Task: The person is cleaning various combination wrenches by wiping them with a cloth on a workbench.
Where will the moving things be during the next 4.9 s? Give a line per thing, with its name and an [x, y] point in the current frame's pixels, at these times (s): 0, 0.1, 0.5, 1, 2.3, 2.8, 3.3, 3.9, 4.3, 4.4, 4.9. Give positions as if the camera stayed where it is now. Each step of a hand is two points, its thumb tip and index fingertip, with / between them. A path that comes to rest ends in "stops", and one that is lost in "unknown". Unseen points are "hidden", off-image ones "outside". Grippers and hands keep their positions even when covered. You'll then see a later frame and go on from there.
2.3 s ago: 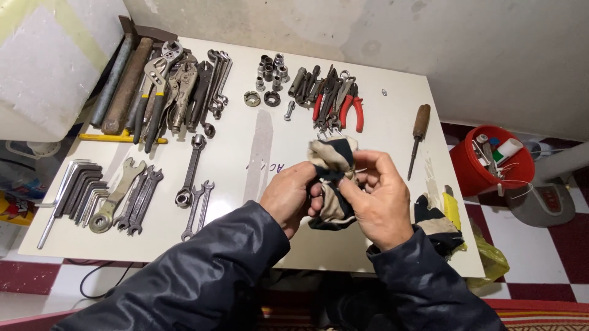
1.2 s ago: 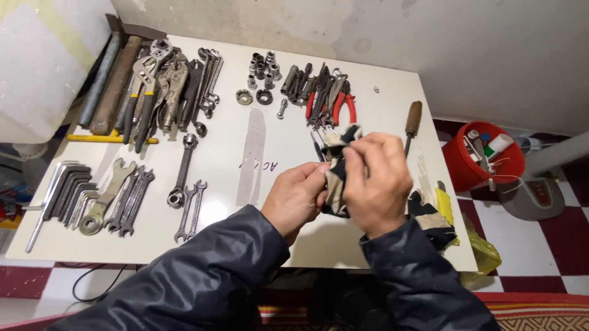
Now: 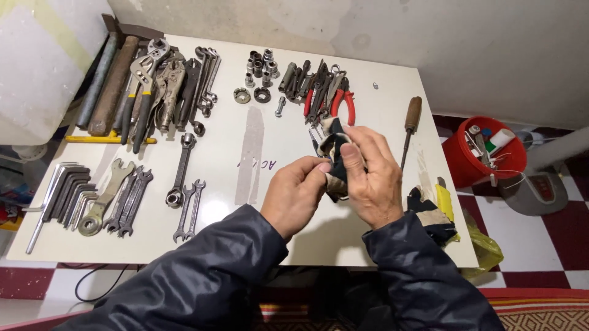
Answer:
black and beige striped cloth: [337, 158] [336, 165] [364, 162] [355, 176] [356, 171] [354, 168] [354, 177] [354, 192] [360, 176] [357, 175] [371, 162]
larger dark open-end wrench: hidden hidden [335, 170] [336, 182] hidden hidden hidden hidden [303, 144] [314, 152] [336, 167]
left hand: [324, 166]/[334, 168] [325, 167]/[335, 172] [326, 168]/[332, 176] [330, 181]/[333, 186] [345, 188]/[344, 187] [329, 192]/[326, 190] [331, 196]/[327, 189] [343, 189]/[352, 172] [306, 148]/[320, 150] [308, 152]/[323, 155] [328, 172]/[344, 168]
right hand: [348, 142]/[346, 132] [344, 145]/[343, 142] [388, 123]/[358, 128] [363, 135]/[357, 158] [364, 145]/[368, 145] [360, 137]/[374, 135] [359, 150]/[356, 162] [356, 162]/[348, 167] [375, 143]/[381, 148] [367, 156]/[350, 131] [386, 140]/[387, 131]

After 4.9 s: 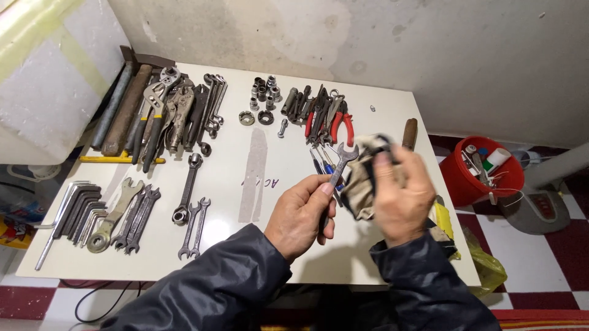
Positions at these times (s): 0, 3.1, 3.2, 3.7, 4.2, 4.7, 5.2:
black and beige striped cloth: [366, 177] [380, 239] [377, 242] [365, 250] [360, 250] [355, 249] [356, 243]
larger dark open-end wrench: [334, 181] [147, 210] [147, 212] [150, 211] [153, 209] [156, 198] [151, 208]
flat pale metal wrench with ring end: [114, 215] [114, 215] [114, 215] [114, 215] [117, 204] [121, 198] [116, 203]
bunch of steel open-end wrenches: [136, 219] [137, 206] [136, 207] [131, 222] [141, 203] [144, 192] [136, 209]
left hand: [327, 186]/[341, 182] [154, 221]/[141, 215] [156, 222]/[141, 214] [216, 169]/[209, 163] [157, 230]/[140, 211] [160, 215]/[149, 198] [84, 225]/[57, 214]
right hand: [379, 155]/[380, 148] [377, 210]/[379, 205] [374, 211]/[374, 207] [356, 224]/[357, 222] [350, 237]/[346, 232] [343, 238]/[340, 228] [351, 235]/[350, 224]

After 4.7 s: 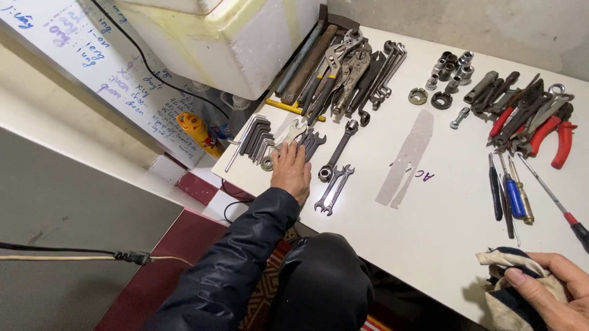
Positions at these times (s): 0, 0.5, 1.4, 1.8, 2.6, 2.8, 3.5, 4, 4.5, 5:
black and beige striped cloth: [517, 290] [513, 283] [514, 283] [515, 285] [449, 238] [363, 198] [292, 177] [353, 182] [485, 268] [495, 299]
set of hex keys: [255, 140] [254, 137] [258, 136] [259, 135] [266, 131] [267, 131] [270, 128] [272, 127] [266, 134] [266, 134]
bunch of steel open-end wrenches: [305, 141] [298, 152] [298, 152] [298, 152] [298, 152] [298, 152] [298, 150] [298, 153] [307, 142] [305, 147]
left hand: [308, 164]/[303, 147] [262, 151]/[248, 137] [269, 153]/[253, 140] [271, 150]/[248, 136] [275, 145]/[258, 139] [275, 146]/[258, 134] [278, 140]/[261, 126] [283, 143]/[266, 128] [314, 159]/[302, 140] [346, 148]/[348, 131]
right hand: [505, 270]/[502, 257] [509, 271]/[511, 257] [507, 276]/[511, 259] [511, 279]/[513, 260] [439, 216]/[439, 206] [353, 182]/[352, 178] [297, 190]/[297, 178] [337, 171]/[342, 167] [475, 253]/[474, 237] [479, 288]/[484, 271]

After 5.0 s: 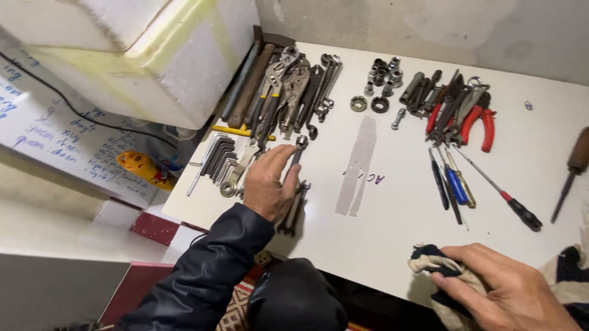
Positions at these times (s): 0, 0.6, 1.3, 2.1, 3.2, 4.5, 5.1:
black and beige striped cloth: [453, 287] [427, 284] [454, 273] [452, 276] [545, 250] [516, 233] [523, 235]
smaller dark open-end wrench: hidden hidden hidden [440, 135] [503, 182] [497, 219] [501, 219]
left hand: [296, 165]/[295, 148] [421, 127]/[407, 131] [448, 130]/[419, 126] [440, 136]/[418, 140] [482, 210]/[472, 216] [481, 238]/[471, 247] [492, 237]/[479, 246]
right hand: [438, 280]/[440, 261] [420, 307]/[424, 278] [422, 280]/[432, 281] [428, 283]/[432, 279] outside/[556, 189] [536, 187]/[506, 187] [546, 189]/[517, 189]

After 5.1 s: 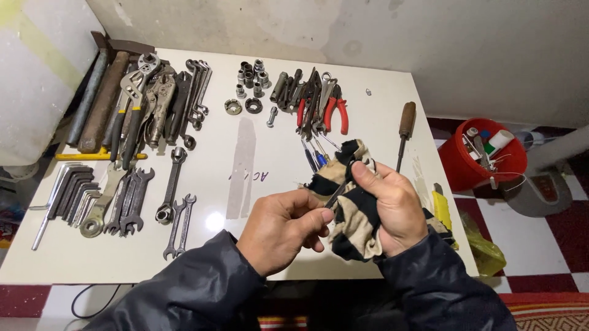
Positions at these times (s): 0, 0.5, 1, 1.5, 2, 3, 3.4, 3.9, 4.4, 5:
black and beige striped cloth: [352, 204] [351, 202] [353, 198] [338, 222] [343, 214] [351, 203] [360, 190] [364, 199] [355, 211] [340, 217]
smaller dark open-end wrench: [335, 196] [334, 197] [335, 194] [337, 178] [334, 175] [334, 190] [329, 183] [329, 191] [330, 199] [312, 169]
left hand: [331, 213]/[324, 223] [330, 213]/[331, 217] [333, 211]/[333, 215] [320, 203]/[323, 211] [322, 192]/[328, 198] [324, 201]/[330, 211] [315, 199]/[318, 205] [315, 203]/[318, 209] [308, 208]/[307, 221] [331, 176]/[326, 171]
right hand: [357, 165]/[343, 169] [356, 159]/[349, 170] [355, 153]/[348, 163] [330, 176]/[325, 186] [343, 156]/[329, 166] [352, 166]/[343, 169] [367, 165]/[363, 153] [369, 164]/[364, 158] [349, 166]/[345, 176] [345, 172]/[339, 171]

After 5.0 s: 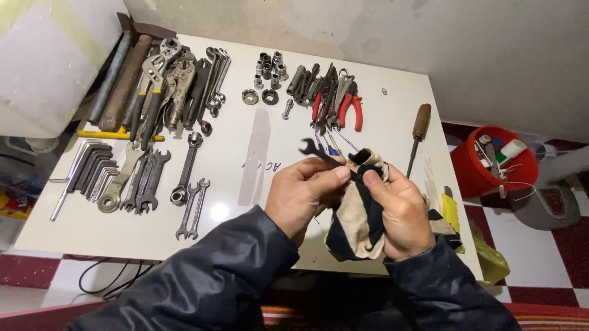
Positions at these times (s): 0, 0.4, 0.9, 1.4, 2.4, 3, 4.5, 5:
black and beige striped cloth: [357, 210] [372, 199] [379, 191] [367, 215] [390, 198] [366, 200] [363, 168] [367, 186]
smaller dark open-end wrench: [331, 161] [325, 161] [354, 187] [347, 184] [333, 177] [344, 187] [344, 189] [339, 183]
left hand: [351, 169]/[345, 164] [331, 161]/[338, 170] [349, 193]/[358, 201] [331, 190]/[330, 197] [321, 180]/[326, 194] [337, 187]/[345, 201] stops
right hand: [365, 166]/[358, 164] [394, 152]/[374, 155] [381, 158]/[382, 149] [352, 191]/[356, 164] [406, 159]/[409, 151] [388, 152]/[376, 151] [358, 168]/[370, 147] [390, 151]/[384, 137]

